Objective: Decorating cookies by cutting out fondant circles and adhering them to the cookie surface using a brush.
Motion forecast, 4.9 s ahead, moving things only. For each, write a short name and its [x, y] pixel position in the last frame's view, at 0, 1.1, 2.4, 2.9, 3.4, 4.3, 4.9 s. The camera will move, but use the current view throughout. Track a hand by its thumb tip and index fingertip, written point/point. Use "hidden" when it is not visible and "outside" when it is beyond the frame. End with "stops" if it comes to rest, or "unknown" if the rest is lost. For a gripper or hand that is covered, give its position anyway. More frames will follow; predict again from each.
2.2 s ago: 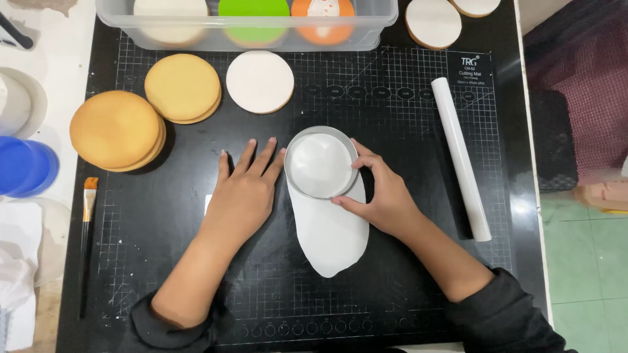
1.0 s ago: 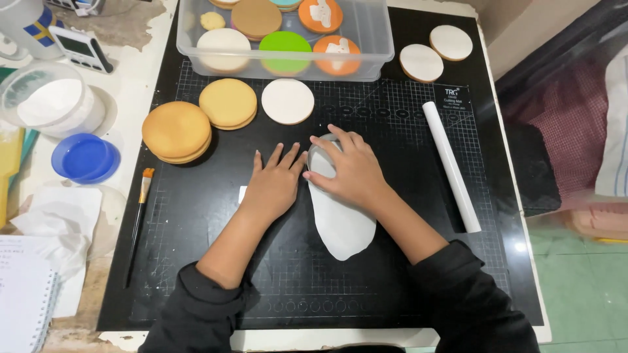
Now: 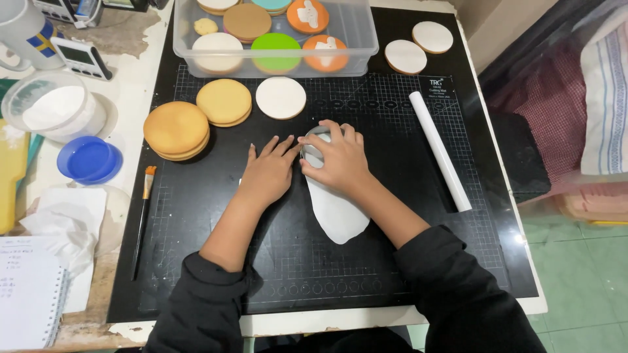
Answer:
round metal cutter ring: [323, 149] [331, 152] [345, 126] [356, 130] [321, 149] [357, 200] [350, 205]
thin curled white fondant strip: hidden hidden hidden [328, 142] [295, 144] [244, 145] [238, 144]
left hand: [287, 167]/[299, 149] [285, 165]/[301, 145] [286, 163]/[298, 145] [337, 160]/[329, 139] [292, 141]/[297, 138] [241, 149]/[240, 144] [270, 163]/[254, 178]
right hand: [299, 164]/[304, 142] [355, 127]/[352, 117] [362, 126]/[360, 112] [337, 137]/[331, 124] [324, 153]/[319, 138] [379, 186]/[370, 167] [374, 189]/[366, 178]

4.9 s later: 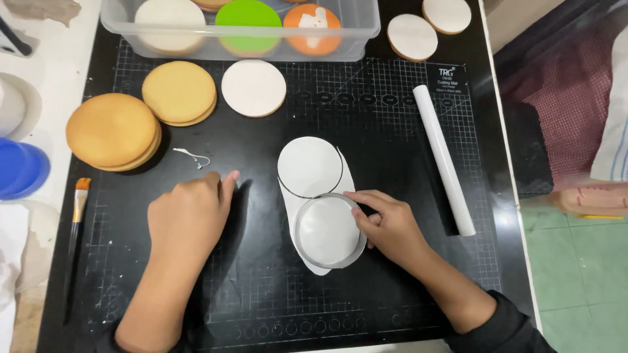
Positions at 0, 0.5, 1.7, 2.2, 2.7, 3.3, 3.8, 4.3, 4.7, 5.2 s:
round metal cutter ring: [330, 230] [328, 239] [330, 242] [330, 242] [329, 242] [328, 240] [323, 233] [325, 236] [331, 241] [334, 248]
left hand: [231, 180]/[212, 198] [263, 228]/[269, 213] [292, 258]/[292, 224] [292, 260]/[290, 224] [292, 261]/[290, 225] [290, 262]/[289, 225] [289, 256]/[290, 222] [284, 259]/[288, 214] [298, 280]/[303, 229] [300, 265]/[287, 247]
right hand: [359, 212]/[350, 197] [358, 232]/[352, 208] [362, 231]/[354, 212] [361, 232]/[354, 210] [360, 231]/[353, 210] [359, 230]/[351, 208] [304, 277]/[311, 210] [350, 222]/[347, 188] [358, 286]/[350, 242] [355, 276]/[365, 253]

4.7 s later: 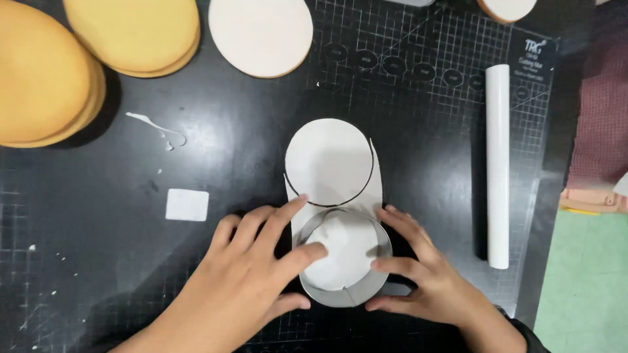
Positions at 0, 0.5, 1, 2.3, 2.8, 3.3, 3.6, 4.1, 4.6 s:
round metal cutter ring: [344, 257] [346, 263] [347, 262] [338, 255] [338, 242] [336, 244] [339, 246] [342, 250] [481, 314]
left hand: [302, 304]/[318, 252] [305, 285]/[293, 267] [302, 279]/[293, 267] [315, 297]/[322, 219] [279, 253]/[301, 189] [244, 219]/[271, 170] [244, 220]/[272, 174] [252, 230]/[280, 183] [306, 255]/[329, 224]
right hand: [369, 309]/[371, 267] [366, 298]/[383, 275] [369, 294]/[384, 273] [315, 306]/[341, 215] [304, 277]/[302, 230] [303, 277]/[303, 238] [303, 278]/[306, 237] [300, 277]/[315, 226] outside/[544, 249]

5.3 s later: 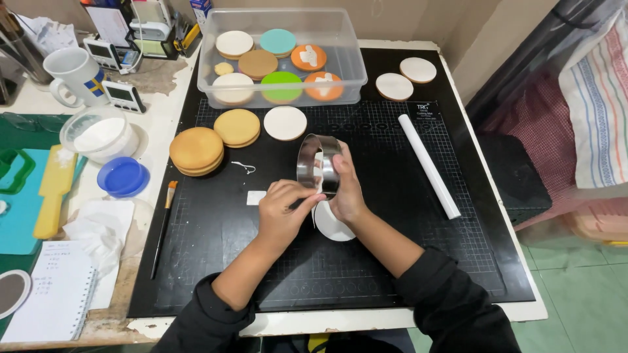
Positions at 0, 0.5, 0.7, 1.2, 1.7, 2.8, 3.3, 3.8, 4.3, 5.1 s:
round metal cutter ring: [320, 165] [282, 229] [316, 163] [379, 129] stops
short white fondant scrap: [320, 184] [274, 208] [256, 217] [256, 217] [256, 217] [256, 217] [256, 217] hidden hidden hidden
large white fondant offcut: [353, 185] [353, 185] [353, 185] [353, 185] [353, 185] [352, 190] [348, 189] [320, 188] [252, 207] [236, 172]
left hand: [323, 195]/[319, 192] [252, 171]/[254, 192] [249, 179]/[239, 205] [287, 194]/[292, 180] [296, 196]/[303, 185] [305, 191]/[301, 189] [308, 190]/[305, 190] [303, 175]/[307, 173] [241, 226]/[236, 209] [188, 195]/[184, 189]
right hand: [339, 156]/[328, 143] [277, 263]/[268, 223] [297, 177]/[306, 146] [351, 146]/[344, 143] [362, 166]/[352, 168] [356, 175]/[354, 169] [354, 180]/[357, 182] [334, 177]/[329, 174] [264, 223]/[255, 195] [240, 175]/[238, 170]

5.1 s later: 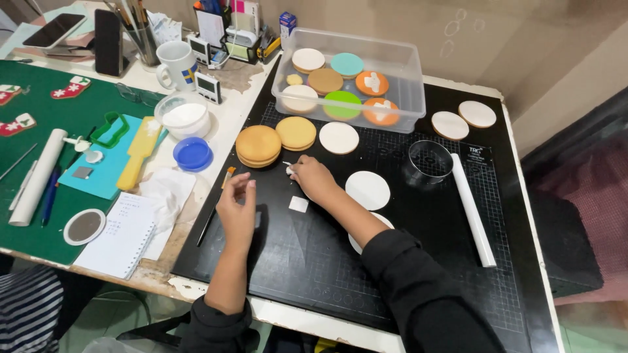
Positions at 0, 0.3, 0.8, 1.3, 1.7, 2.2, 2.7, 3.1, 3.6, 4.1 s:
black-handled paintbrush: [213, 210] [213, 210] [213, 210] [213, 210] [213, 210] [213, 210] [213, 210] [213, 210] [210, 209] [215, 150]
plain round yellow cookie: [295, 131] [295, 131] [293, 130] [293, 156] [282, 217] [274, 242] [267, 231] [260, 242] [167, 299] [175, 297]
large white fondant offcut: [290, 172] [329, 155] [394, 154] stops
left hand: [250, 181]/[248, 176] [256, 187]/[257, 183] [254, 186]/[257, 181] [258, 182]/[257, 171] [269, 215]/[271, 204] [272, 250]/[265, 239] [253, 235]/[256, 220] [251, 250]/[249, 236] [128, 328]/[150, 292] [127, 321]/[152, 291]
right hand: [292, 176]/[291, 171] [333, 156]/[336, 155] [282, 146]/[296, 127] [294, 187]/[295, 147] [307, 239]/[314, 198] [298, 230]/[296, 222] [305, 214]/[312, 221] [283, 228]/[280, 224] [212, 206]/[212, 210] [204, 154]/[202, 152]

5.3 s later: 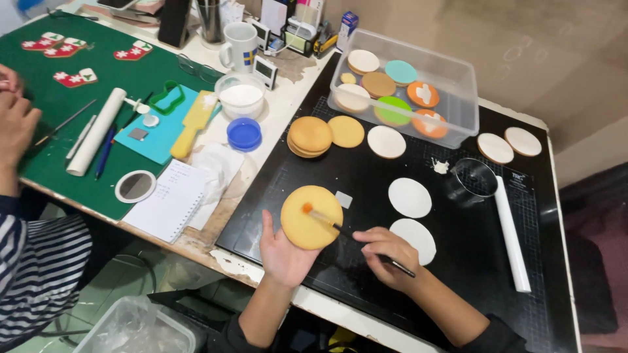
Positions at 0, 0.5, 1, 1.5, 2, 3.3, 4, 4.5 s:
black-handled paintbrush: [358, 240] [372, 313] [396, 258] [423, 270] [409, 284] [420, 314] [395, 296] [426, 309]
plain round yellow cookie: [312, 217] [329, 248] [347, 264] [347, 268] [355, 270] [348, 255] [363, 266] [353, 262]
left hand: [264, 210]/[312, 197] [275, 235]/[332, 228] [293, 245]/[349, 239] [294, 244]/[349, 244] [301, 244]/[360, 247] [291, 238]/[350, 232] [307, 240]/[362, 233] [295, 239]/[352, 229]
right hand: [368, 253]/[364, 249] [379, 329]/[380, 324] [413, 261]/[419, 263] [438, 267]/[448, 268] [420, 275]/[427, 277] [423, 329]/[432, 339] [400, 313]/[408, 320] [427, 320]/[437, 330]

